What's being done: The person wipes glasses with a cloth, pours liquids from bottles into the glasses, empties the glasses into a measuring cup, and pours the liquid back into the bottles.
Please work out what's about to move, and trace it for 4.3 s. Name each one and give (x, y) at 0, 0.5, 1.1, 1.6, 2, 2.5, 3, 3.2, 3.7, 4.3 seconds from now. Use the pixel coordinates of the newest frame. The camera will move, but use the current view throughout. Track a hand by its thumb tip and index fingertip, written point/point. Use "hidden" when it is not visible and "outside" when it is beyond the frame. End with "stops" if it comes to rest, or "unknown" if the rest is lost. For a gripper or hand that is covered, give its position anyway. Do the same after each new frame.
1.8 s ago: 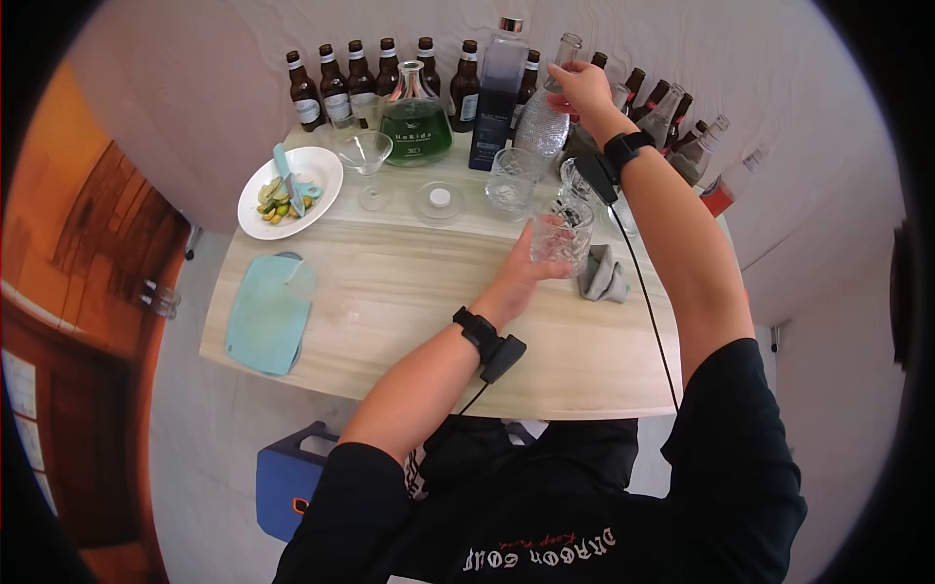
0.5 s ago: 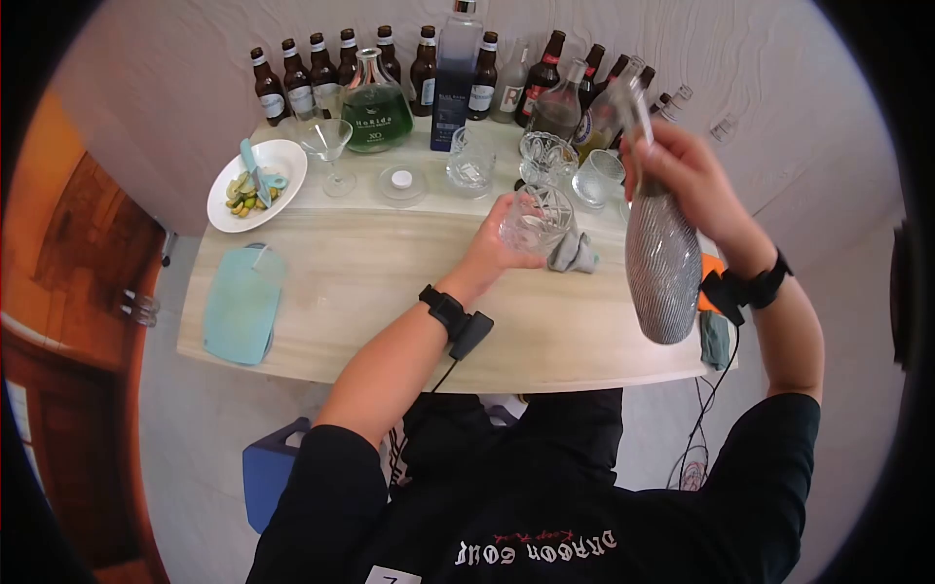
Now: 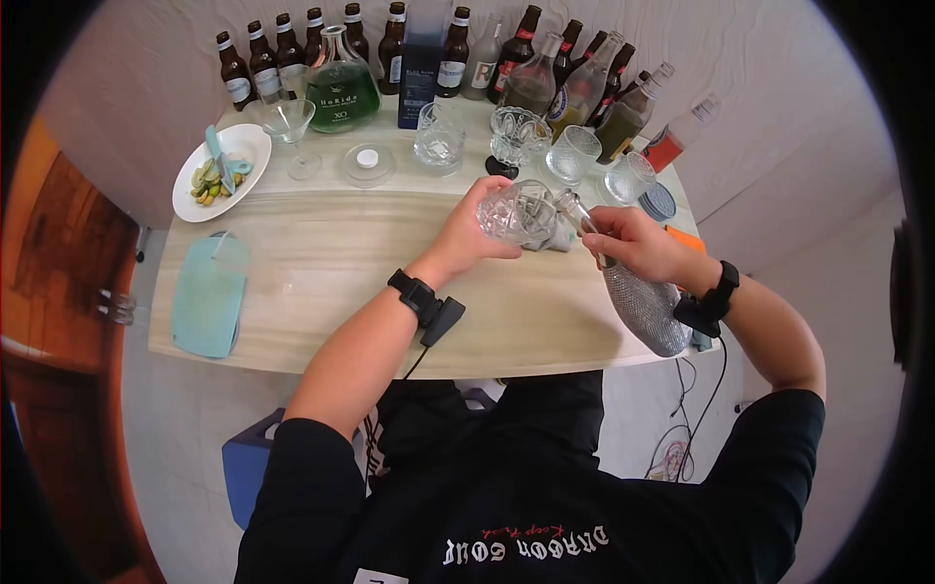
sparkly silver bottle: (637, 292) (648, 287) (648, 281) (651, 278) (650, 277) (652, 275) (650, 273) (650, 274) (653, 275) (657, 277)

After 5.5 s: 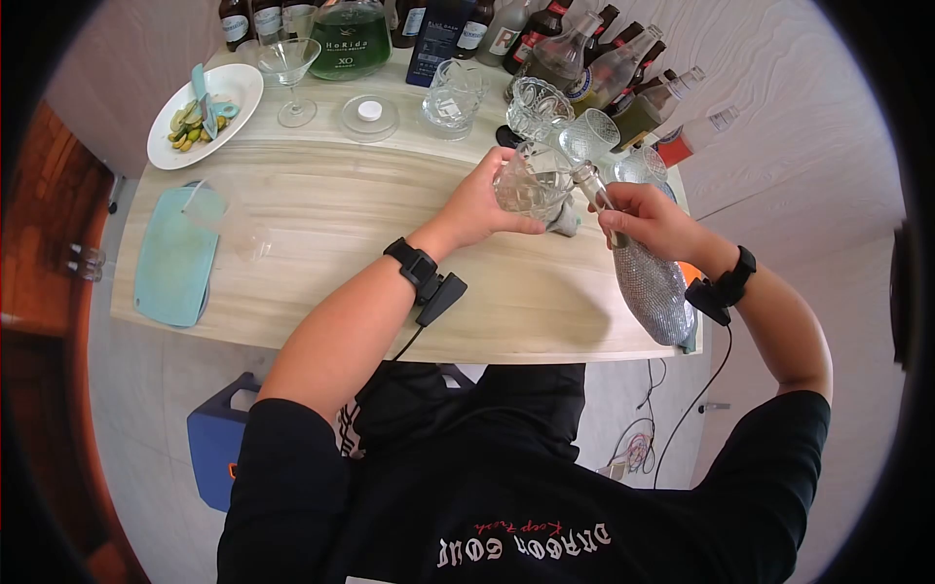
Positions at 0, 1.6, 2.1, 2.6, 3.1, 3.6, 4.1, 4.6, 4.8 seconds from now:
sparkly silver bottle: (643, 274) hidden hidden (500, 34) (485, 43) (504, 39) stops
cut-glass tumbler: (532, 182) hidden hidden (525, 171) (524, 171) (524, 176) (526, 179) (510, 168) (511, 173)
gray cloth with green patch: (562, 219) (562, 219) (562, 219) (562, 219) (562, 219) (562, 219) (550, 206) (556, 201) (554, 166)

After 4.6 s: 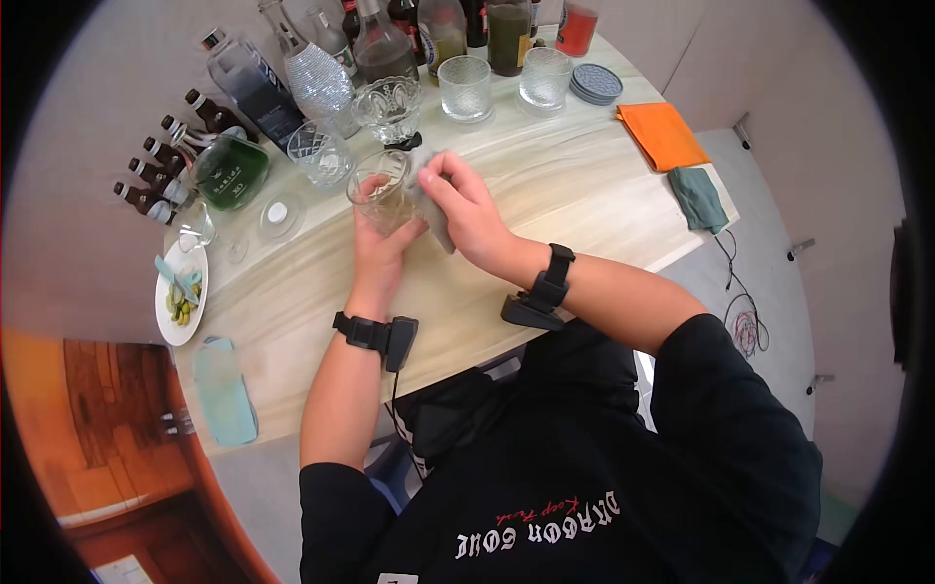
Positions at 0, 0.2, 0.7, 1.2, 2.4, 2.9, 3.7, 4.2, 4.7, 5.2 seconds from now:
cut-glass tumbler: (386, 191) (389, 194) (385, 193) (391, 196) (428, 193) (433, 192) (442, 190) (414, 212) (374, 224) (310, 274)
gray cloth with green patch: (431, 197) (412, 165) (406, 177) (410, 171) (470, 240) stops
clear plastic measuring cup: (238, 361) (238, 361) (238, 361) (238, 361) (238, 361) (227, 363) (406, 240) (418, 231) (415, 221) (394, 229)
left hand: (421, 221)/(383, 177) (426, 223)/(388, 178) (421, 220)/(379, 178) (423, 227)/(389, 175) (431, 270)/(360, 206) (244, 350)/(206, 359) (422, 271)/(382, 246) (426, 265)/(391, 242) (424, 251)/(380, 228) (407, 253)/(357, 235)
right hand: (419, 185)/(419, 190) (415, 144)/(409, 142) (421, 158)/(390, 159) (405, 127)/(383, 150) (426, 234)/(418, 154) (432, 230)/(424, 152) (470, 235)/(406, 145) (461, 218)/(358, 178) (434, 194)/(307, 221) (318, 226)/(268, 269)

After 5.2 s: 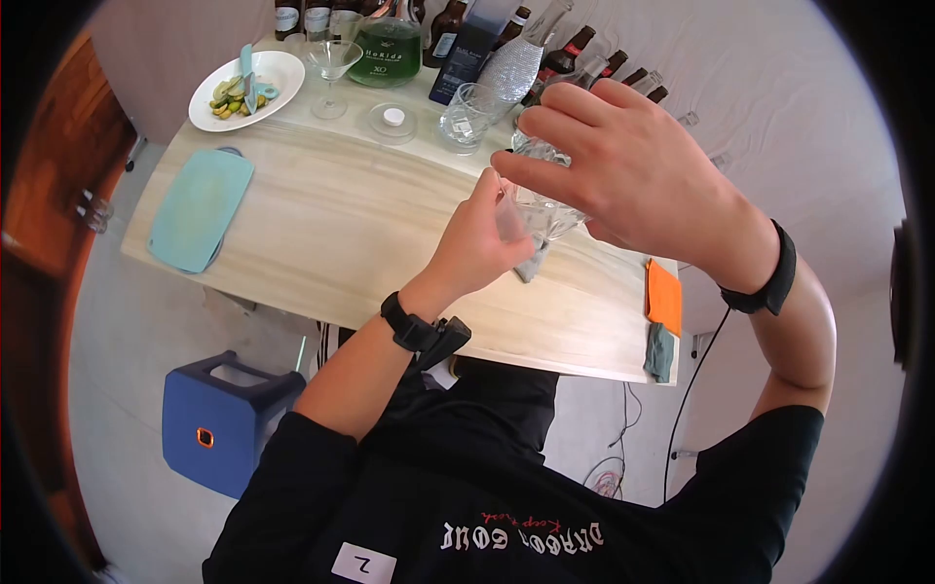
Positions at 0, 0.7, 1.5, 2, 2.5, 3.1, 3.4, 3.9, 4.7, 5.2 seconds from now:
cut-glass tumbler: (549, 197) (515, 185) (537, 123) (547, 110) (558, 131) (561, 123) (555, 115) (560, 125) (596, 177) (588, 159)
clear plastic measuring cup: (517, 215) (511, 204) (518, 156) (527, 154) (531, 161) (535, 158) (537, 157) (524, 170) (563, 208) (561, 198)
left hand: (533, 238)/(510, 196) (521, 228)/(505, 170) (526, 184)/(496, 139) (536, 189)/(501, 137) (526, 205)/(497, 155) (528, 201)/(498, 151) (528, 200)/(498, 149) (523, 207)/(495, 157) (570, 234)/(545, 189) (574, 227)/(558, 177)
right hand: (580, 181)/(533, 165) (564, 164)/(477, 152) (612, 139)/(477, 85) (623, 146)/(483, 68) (613, 148)/(508, 85) (615, 134)/(502, 86) (615, 134)/(495, 79) (598, 179)/(534, 71) (637, 190)/(566, 140) (637, 169)/(563, 123)

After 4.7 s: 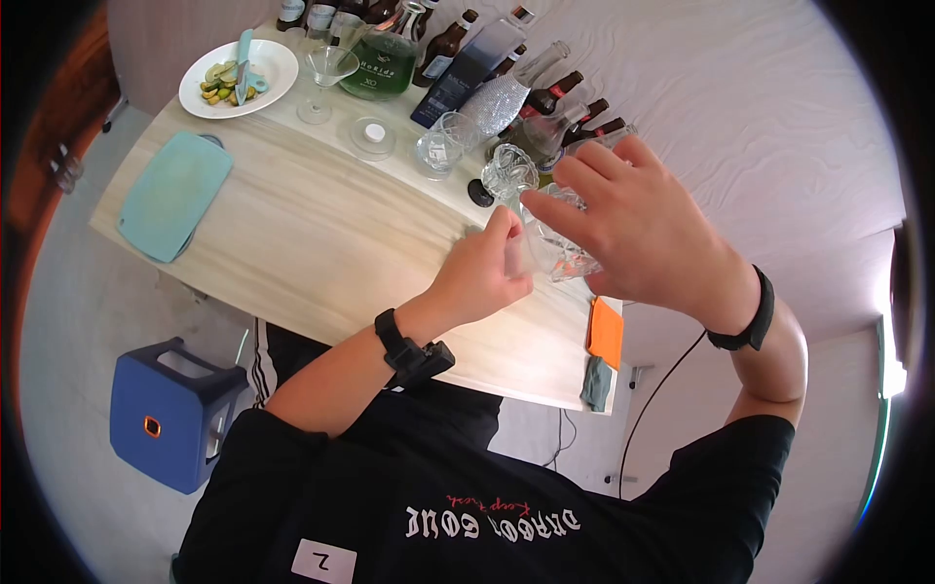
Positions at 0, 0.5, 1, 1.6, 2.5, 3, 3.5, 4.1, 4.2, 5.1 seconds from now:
cut-glass tumbler: (564, 237) (559, 220) (544, 213) (537, 219) (552, 227) (545, 229) (554, 223) (559, 241) (559, 247) (566, 258)
clear plastic measuring cup: (526, 251) (525, 240) (519, 234) (513, 241) (518, 247) (518, 247) (510, 242) (451, 241) (414, 237) (364, 211)
left hand: (529, 275)/(513, 233) (533, 270)/(525, 222) (531, 257)/(530, 249) (521, 271)/(517, 242) (519, 272)/(523, 239) (521, 267)/(527, 247) (518, 271)/(504, 243) (468, 266)/(454, 236) (436, 256)/(421, 229) (491, 300)/(500, 269)
right hand: (597, 251)/(545, 203) (601, 233)/(545, 186) (586, 216)/(544, 181) (578, 222)/(537, 188) (595, 233)/(551, 194) (586, 234)/(537, 195) (587, 254)/(540, 189) (557, 280)/(557, 203) (562, 278)/(561, 207) (582, 276)/(569, 228)

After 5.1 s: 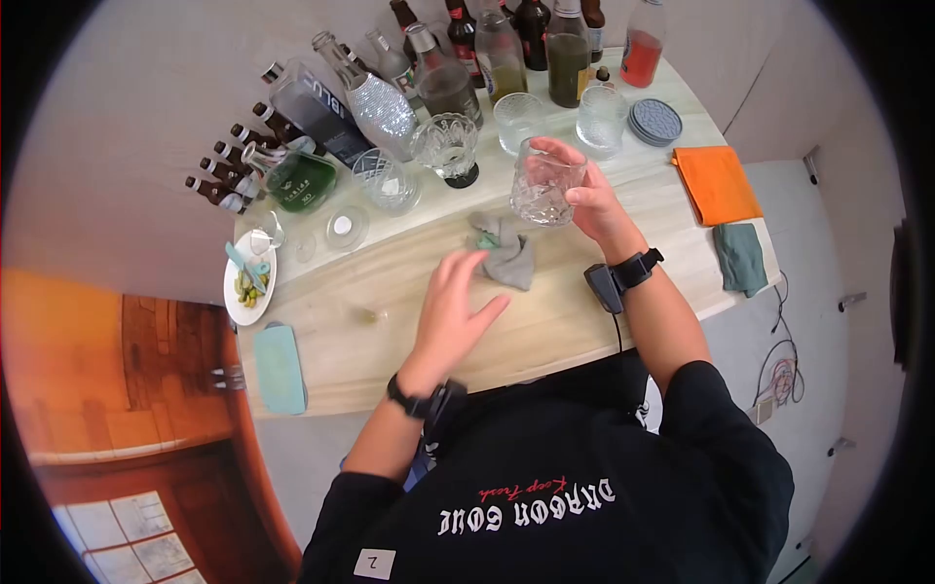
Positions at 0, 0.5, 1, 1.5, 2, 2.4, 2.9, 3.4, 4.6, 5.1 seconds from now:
cut-glass tumbler: (546, 182) (547, 188) (530, 200) (513, 209) (515, 220) (524, 213) (512, 217) (524, 209) (506, 209) (519, 217)
gray cloth with green patch: (503, 253) (477, 211) (501, 192) (482, 195) (483, 207) (501, 209) (482, 203) (502, 204) (479, 197) (497, 203)
left hand: (498, 295)/(483, 260) (486, 214)/(482, 195) (474, 199)/(484, 158) (464, 211)/(464, 169) (466, 229)/(466, 177) (496, 223)/(483, 177) (456, 210)/(471, 176) (495, 215)/(493, 175) (471, 211)/(473, 173) (482, 215)/(483, 174)
right hand: (570, 195)/(533, 141) (565, 198)/(528, 152) (537, 204)/(524, 163) (533, 198)/(514, 172) (525, 223)/(507, 179) (523, 207)/(512, 176) (520, 213)/(505, 183) (535, 195)/(516, 176) (525, 203)/(509, 172) (518, 216)/(504, 180)

